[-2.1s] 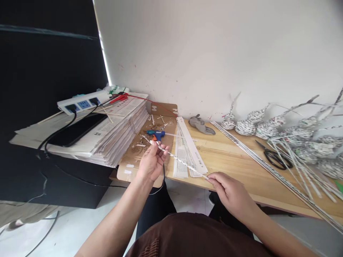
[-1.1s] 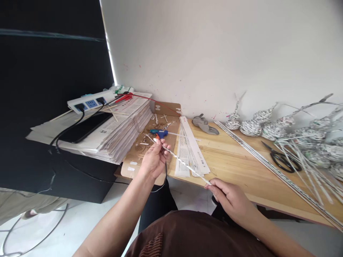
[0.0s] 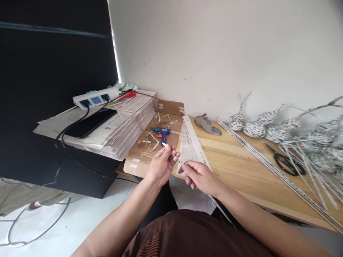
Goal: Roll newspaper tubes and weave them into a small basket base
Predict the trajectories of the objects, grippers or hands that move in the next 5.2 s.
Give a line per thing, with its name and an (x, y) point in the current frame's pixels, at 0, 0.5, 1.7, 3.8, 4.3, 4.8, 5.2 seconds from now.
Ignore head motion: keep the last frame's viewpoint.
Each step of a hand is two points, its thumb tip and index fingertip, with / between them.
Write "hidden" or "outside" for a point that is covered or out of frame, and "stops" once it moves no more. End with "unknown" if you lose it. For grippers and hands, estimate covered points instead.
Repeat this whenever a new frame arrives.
twisted newspaper tube: (185, 170) (192, 174) (196, 176) (197, 179) (203, 176) (205, 181) (204, 179)
left hand: (170, 145)/(174, 148) (166, 142)/(171, 146) (165, 139)/(171, 143) (155, 140)/(161, 142) (159, 137)/(164, 142) stops
right hand: (181, 164)/(181, 174) (196, 176)/(196, 185) (202, 174)/(198, 189) (198, 253)/(192, 231) (220, 188)/(217, 194) (218, 188)/(218, 207) (216, 186)/(216, 201)

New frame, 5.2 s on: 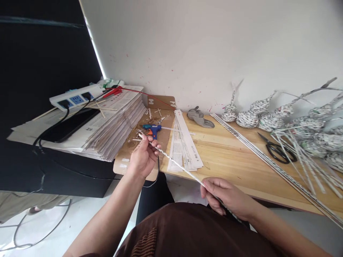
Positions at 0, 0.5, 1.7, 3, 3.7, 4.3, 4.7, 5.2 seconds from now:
twisted newspaper tube: (192, 176) (191, 174) (188, 177) (186, 173) (184, 172) (182, 170) (180, 170) (179, 168)
left hand: (145, 134)/(151, 140) (147, 134)/(153, 141) (149, 137)/(154, 143) (152, 138)/(156, 145) (154, 137)/(157, 145) (156, 139)/(159, 146) stops
right hand: (204, 181)/(205, 196) (202, 181)/(203, 193) (195, 179)/(197, 191) (190, 170)/(191, 186) (186, 174)/(187, 183) (182, 171)/(186, 179) (183, 167)/(183, 181) (178, 168)/(181, 177)

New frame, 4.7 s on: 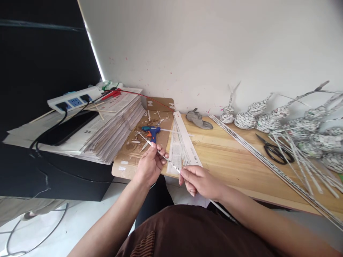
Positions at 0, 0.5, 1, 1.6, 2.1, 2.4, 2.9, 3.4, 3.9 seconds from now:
twisted newspaper tube: (180, 172) (178, 170) (177, 171) (178, 170) (184, 178) (185, 178) (182, 170) (185, 173) (185, 173)
right hand: (182, 169)/(183, 183) (178, 170)/(180, 179) (178, 168)/(178, 182) (176, 171)/(179, 178) (177, 167)/(176, 182) (179, 166)/(177, 182) (182, 171)/(183, 182) (187, 169)/(188, 186) (189, 175)/(190, 187)

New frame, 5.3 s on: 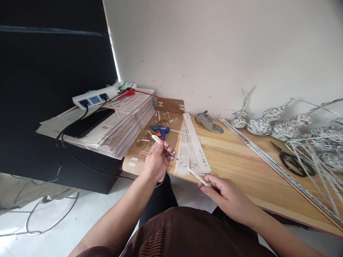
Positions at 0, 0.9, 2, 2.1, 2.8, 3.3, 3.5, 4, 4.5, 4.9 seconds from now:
twisted newspaper tube: (197, 176) (198, 179) (192, 175) (191, 173) (188, 170) (195, 180) (187, 171) (197, 181) (187, 170) (187, 169)
left hand: (162, 139)/(166, 147) (164, 140)/(168, 148) (167, 143)/(170, 150) (167, 143)/(170, 150) (168, 145)/(171, 151) (170, 145)/(173, 153) (170, 146)/(173, 154) (171, 146)/(175, 154) (173, 147)/(176, 154) (174, 147)/(176, 154)
right hand: (203, 184)/(205, 193) (201, 181)/(204, 198) (195, 174)/(194, 188) (193, 175)/(193, 186) (188, 173)/(193, 183) (189, 171)/(191, 185) (187, 174)/(189, 183) (188, 170)/(190, 183) (186, 170)/(191, 179) (186, 167)/(187, 179)

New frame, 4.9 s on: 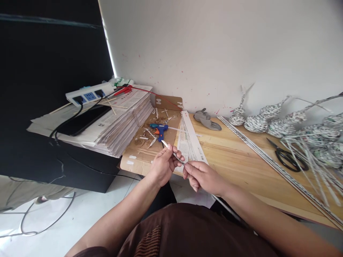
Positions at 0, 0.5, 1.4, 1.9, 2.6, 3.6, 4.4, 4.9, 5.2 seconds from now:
twisted newspaper tube: (186, 166) (197, 180) (194, 183) (179, 165) (180, 165) (180, 166) (193, 178) (191, 179) (189, 182)
left hand: (174, 145)/(176, 152) (173, 145)/(175, 153) (171, 148)/(176, 155) (171, 149)/(175, 154) (171, 151)/(177, 153) (170, 150)/(176, 154) (175, 153)/(180, 154) (179, 153)/(182, 155) (179, 155)/(179, 151)
right hand: (186, 164)/(187, 176) (183, 164)/(186, 176) (181, 166)/(184, 180) (179, 168)/(180, 177) (180, 167)/(180, 175) (178, 166)/(181, 178) (184, 164)/(188, 175) (171, 156)/(172, 149) (171, 151)/(173, 155)

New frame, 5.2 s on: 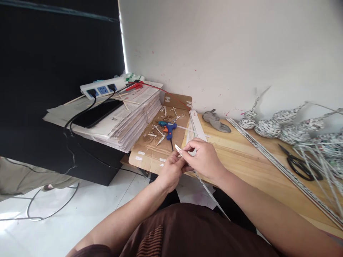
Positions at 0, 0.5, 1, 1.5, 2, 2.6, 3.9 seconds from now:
twisted newspaper tube: (202, 182) (194, 178) (184, 178) (176, 173) (181, 173) (191, 173) (190, 173)
blue hot glue gun: (169, 127) (169, 127) (169, 126) (175, 122) (194, 139) (207, 145) (204, 146)
left hand: (191, 154)/(191, 150) (179, 154)/(180, 151) (166, 152)/(169, 150) (156, 145)/(159, 143) (163, 141)/(166, 140) (174, 140)/(175, 138) (174, 141)/(174, 139)
right hand: (183, 150)/(185, 154) (178, 149)/(180, 151) (164, 129)/(172, 134) (171, 130)/(173, 130) (192, 149)/(185, 154) (198, 156)/(199, 159) (197, 158)/(193, 150)

